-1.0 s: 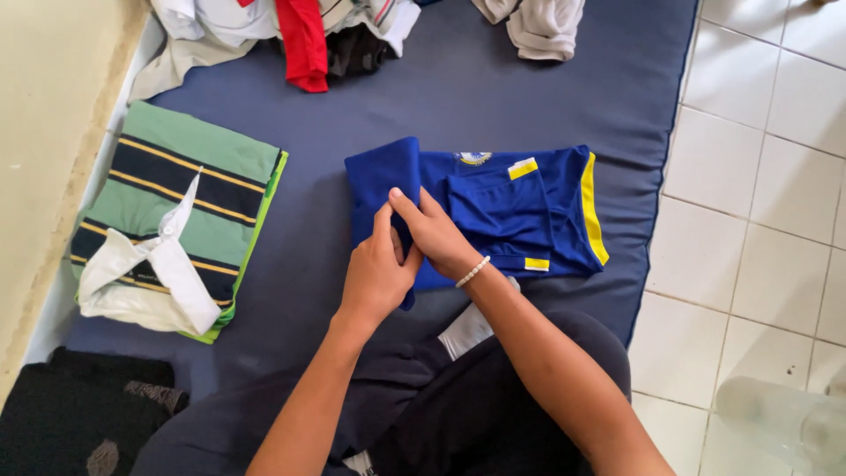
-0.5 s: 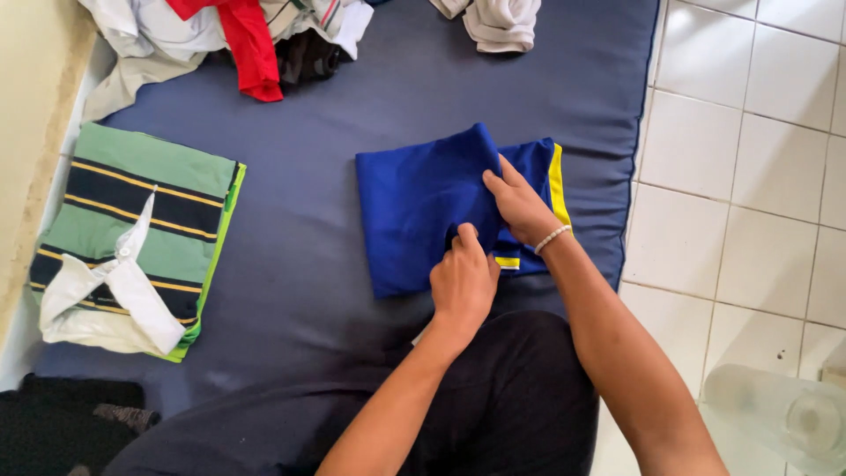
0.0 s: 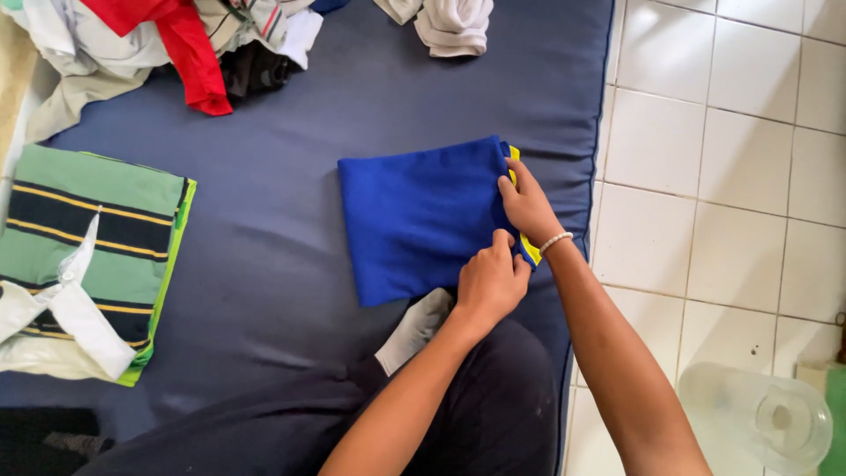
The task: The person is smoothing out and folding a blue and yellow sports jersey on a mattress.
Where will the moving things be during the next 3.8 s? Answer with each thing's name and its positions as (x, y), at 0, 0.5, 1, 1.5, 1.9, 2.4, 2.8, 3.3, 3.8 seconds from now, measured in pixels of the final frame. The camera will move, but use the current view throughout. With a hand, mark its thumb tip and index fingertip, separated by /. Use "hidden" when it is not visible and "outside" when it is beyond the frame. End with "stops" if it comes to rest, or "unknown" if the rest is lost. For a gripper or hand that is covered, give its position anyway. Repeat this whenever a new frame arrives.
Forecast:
blue and yellow sports jersey: (430, 221) (437, 222) (438, 220) (434, 221) (460, 219) (194, 372) outside (23, 252) (19, 277)
left hand: (517, 260)/(508, 247) (543, 288)/(529, 251) (513, 218)/(522, 208) (494, 167)/(488, 155) (430, 158)/(435, 136) (12, 335)/(25, 290) outside outside outside
right hand: (497, 178)/(499, 158) (517, 181)/(528, 163) (525, 195)/(552, 201) (515, 269)/(526, 275) (547, 253)/(561, 247) (342, 362)/(336, 331) outside (99, 349)/(56, 345) (105, 386)/(66, 378)

